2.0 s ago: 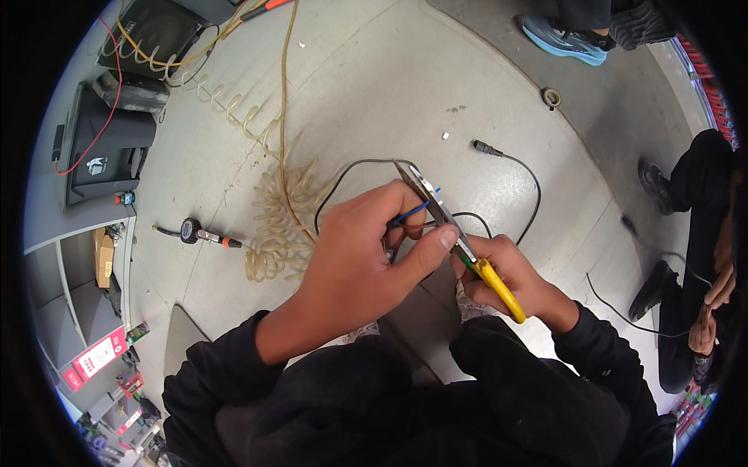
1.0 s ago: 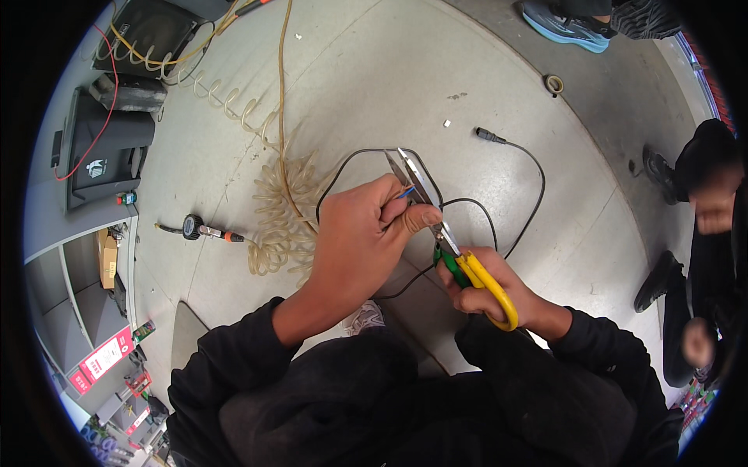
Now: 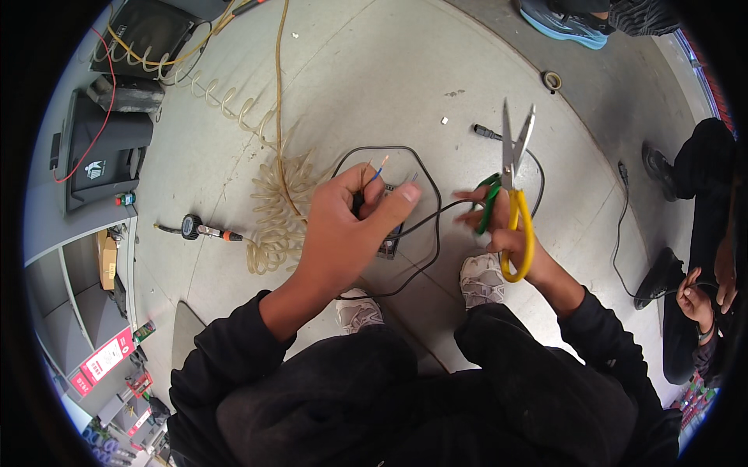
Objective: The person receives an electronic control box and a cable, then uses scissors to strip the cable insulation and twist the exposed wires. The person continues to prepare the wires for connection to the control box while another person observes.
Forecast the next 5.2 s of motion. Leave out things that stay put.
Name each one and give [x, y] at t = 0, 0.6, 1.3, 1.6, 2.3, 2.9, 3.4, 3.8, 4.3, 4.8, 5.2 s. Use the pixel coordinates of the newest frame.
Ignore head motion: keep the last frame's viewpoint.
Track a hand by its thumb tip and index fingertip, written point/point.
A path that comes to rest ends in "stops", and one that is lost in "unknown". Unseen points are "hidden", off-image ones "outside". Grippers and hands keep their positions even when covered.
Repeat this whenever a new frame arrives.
scissors with yellow and green handles: [511, 189] [512, 194] [509, 194] [506, 195] [509, 186] [479, 222] [463, 220] [456, 221] [443, 231] [441, 228] [448, 222]
black power cable with plug and stripped wires: [456, 203] [476, 197] [454, 202] [476, 205] [498, 197] [495, 204] [488, 200] [486, 198] [479, 202] [476, 214] [477, 212]
left hand: [412, 190]/[366, 211] [372, 170]/[404, 202] [416, 227]/[418, 235] [421, 230]/[421, 237] [426, 182]/[427, 189] [432, 160]/[428, 167] [434, 175]/[430, 169] [446, 179]/[427, 177] [444, 184]/[387, 202] [440, 187]/[383, 207] [433, 188]/[370, 213]
right hand: [493, 244]/[468, 197] [516, 209]/[526, 202] [466, 218]/[466, 205] [511, 213]/[519, 199] [507, 208]/[513, 202] [464, 270]/[446, 240] [431, 270]/[447, 240] [434, 254]/[447, 251] [429, 247]/[429, 270] [428, 245]/[435, 281] [439, 230]/[431, 271]

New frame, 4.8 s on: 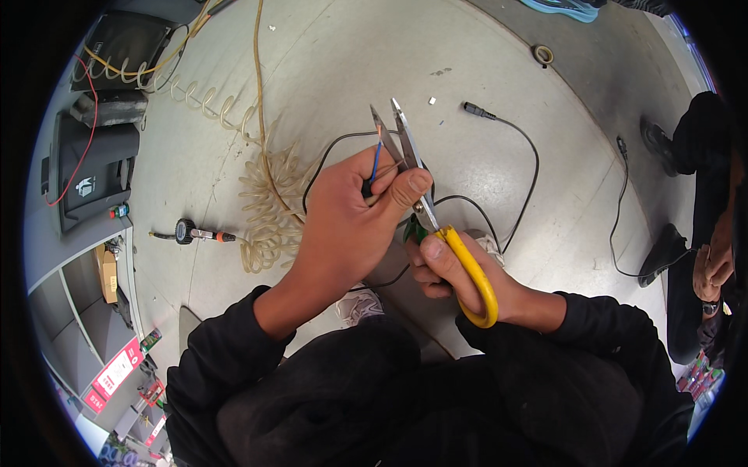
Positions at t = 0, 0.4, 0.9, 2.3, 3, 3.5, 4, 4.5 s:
scissors with yellow and green handles: [430, 217] [438, 209] [496, 165] stops
black power cable with plug and stripped wires: [467, 200] [468, 198] [457, 196] [419, 194] [408, 168] [481, 189] [481, 190] [420, 208]
left hand: [425, 173]/[365, 199] [419, 174]/[352, 206] [413, 168]/[347, 200] [421, 196]/[435, 229] [416, 165]/[434, 192] [439, 216]/[450, 241] [433, 205]/[449, 227] [426, 210]/[420, 215]
right hand: [417, 236]/[429, 273] [428, 219]/[424, 262] [479, 158]/[473, 188] [427, 200]/[431, 198] [430, 146]/[419, 162] [566, 82]/[551, 83] [491, 147]/[476, 144] [432, 201]/[423, 212]

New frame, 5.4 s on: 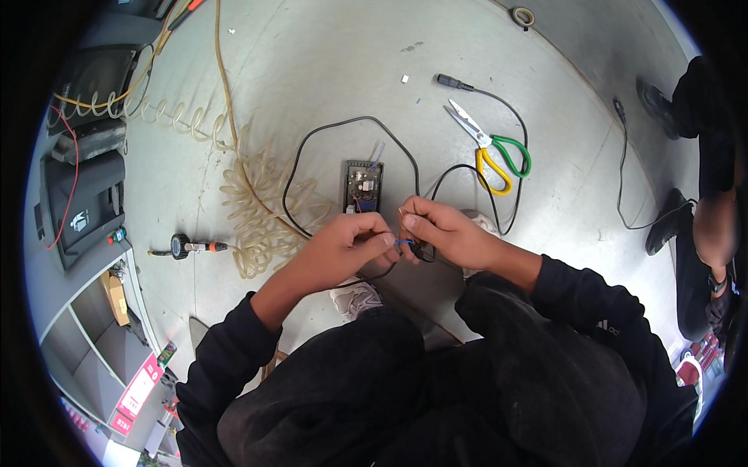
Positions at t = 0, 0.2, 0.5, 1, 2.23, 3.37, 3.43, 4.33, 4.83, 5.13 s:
scissors with yellow and green handles: [485, 142] [485, 142] [485, 142] [486, 141] [423, 166] [403, 180] [404, 181] [403, 183] [401, 189] [400, 190]
open black electronic control box: [362, 190] [362, 190] [362, 190] [369, 200] [361, 208] [358, 204] [359, 204] [359, 207] [355, 208] [352, 209]
left hand: [390, 240]/[389, 249] [382, 234]/[382, 239] [353, 181]/[350, 178] [375, 161]/[375, 153] [372, 161]/[372, 160] [369, 162]/[370, 165] [369, 162]/[370, 164] [385, 170]/[369, 165] stops
right hand: [404, 221]/[398, 233] [401, 230]/[397, 232] [405, 272]/[395, 245] [497, 147]/[500, 137] [412, 187]/[446, 172] [393, 200]/[429, 190] [393, 200]/[429, 192] [394, 188]/[418, 212] [391, 198]/[413, 212] [391, 199]/[411, 209]

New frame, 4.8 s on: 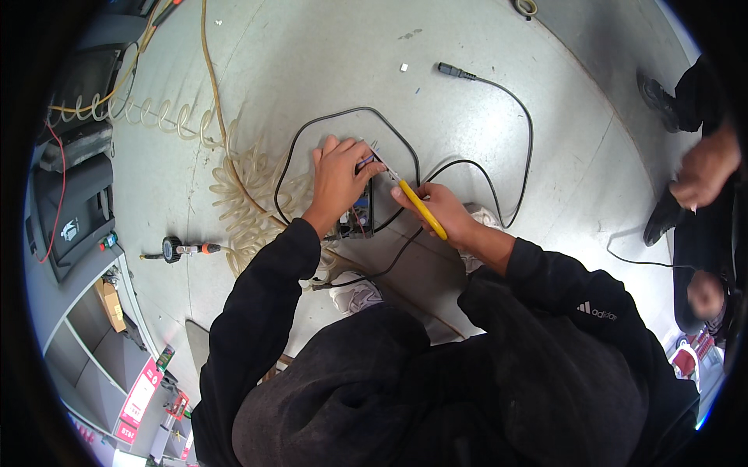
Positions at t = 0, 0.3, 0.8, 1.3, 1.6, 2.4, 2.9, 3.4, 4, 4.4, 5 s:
scissors with yellow and green handles: [402, 184] [402, 185] [401, 175] [400, 176] [426, 153] [420, 180] [416, 183] [412, 183] stops
left hand: [383, 166]/[367, 162] [383, 167]/[368, 159] [383, 157]/[365, 154] [387, 156]/[361, 162] [382, 158]/[360, 163] [373, 158]/[369, 152] [371, 158]/[371, 156] [374, 160]/[369, 160] [379, 159]/[369, 159] [369, 155]/[368, 158] [369, 157]/[367, 159]
right hand: [390, 192]/[412, 206] [390, 194]/[410, 203] [390, 183]/[409, 193] [389, 185]/[409, 195] [415, 149]/[417, 174] [407, 199]/[437, 190] [403, 203]/[436, 189] [400, 203]/[434, 193] [399, 199]/[421, 204] [396, 202]/[425, 200] [395, 204]/[429, 196]

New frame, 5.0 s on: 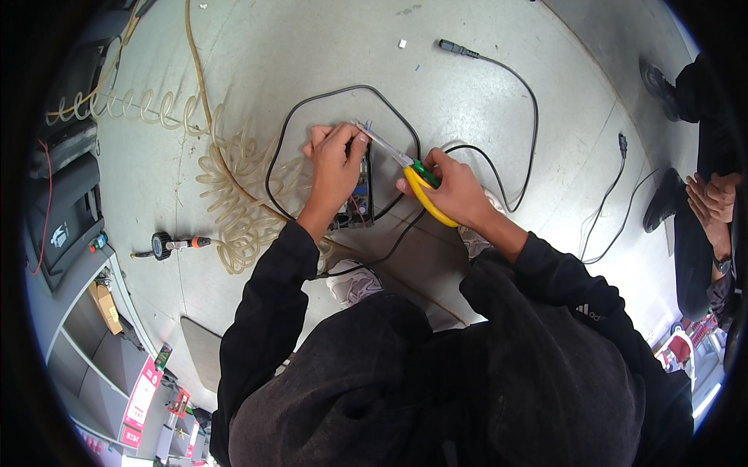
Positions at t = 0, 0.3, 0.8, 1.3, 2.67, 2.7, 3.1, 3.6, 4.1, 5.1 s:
scissors with yellow and green handles: [410, 166] [413, 162] [460, 146] [440, 132] [411, 176] [410, 175] [409, 177] stops
left hand: [367, 137]/[364, 139] [369, 136]/[366, 141] [398, 127]/[394, 126] [393, 125]/[386, 125] [390, 156]/[369, 151] [390, 156]/[370, 152] [387, 159]/[371, 159] [386, 162]/[369, 161] [391, 162]/[375, 161] [391, 161]/[375, 155]
right hand: [396, 186]/[431, 177] [404, 181]/[435, 170] [451, 152]/[456, 140] [444, 140]/[442, 130] [401, 186]/[419, 198] [401, 186]/[419, 199] [400, 189]/[420, 191] [401, 196]/[426, 197] stops

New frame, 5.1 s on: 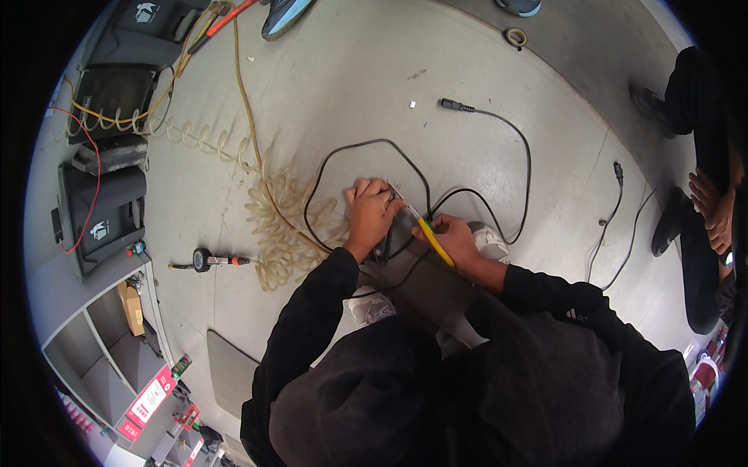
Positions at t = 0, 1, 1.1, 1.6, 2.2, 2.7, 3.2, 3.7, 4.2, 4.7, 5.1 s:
scissors with yellow and green handles: [421, 222] [421, 221] [430, 219] [470, 145] stops
left hand: [406, 204]/[393, 199] [407, 202]/[393, 201] [407, 203]/[393, 202] [394, 201]/[391, 200] [389, 194]/[391, 189] [391, 197]/[391, 190] [396, 198]/[396, 196] [400, 194]/[403, 194] [395, 197]/[399, 196] stops
right hand: [413, 232]/[433, 236] [412, 231]/[428, 239] [417, 220]/[431, 229] [467, 160]/[489, 157] [406, 191]/[411, 180] [401, 193]/[406, 190] [401, 186]/[404, 199] [413, 184]/[418, 189] [441, 144]/[447, 158] [419, 181]/[415, 173] [485, 170]/[497, 153]

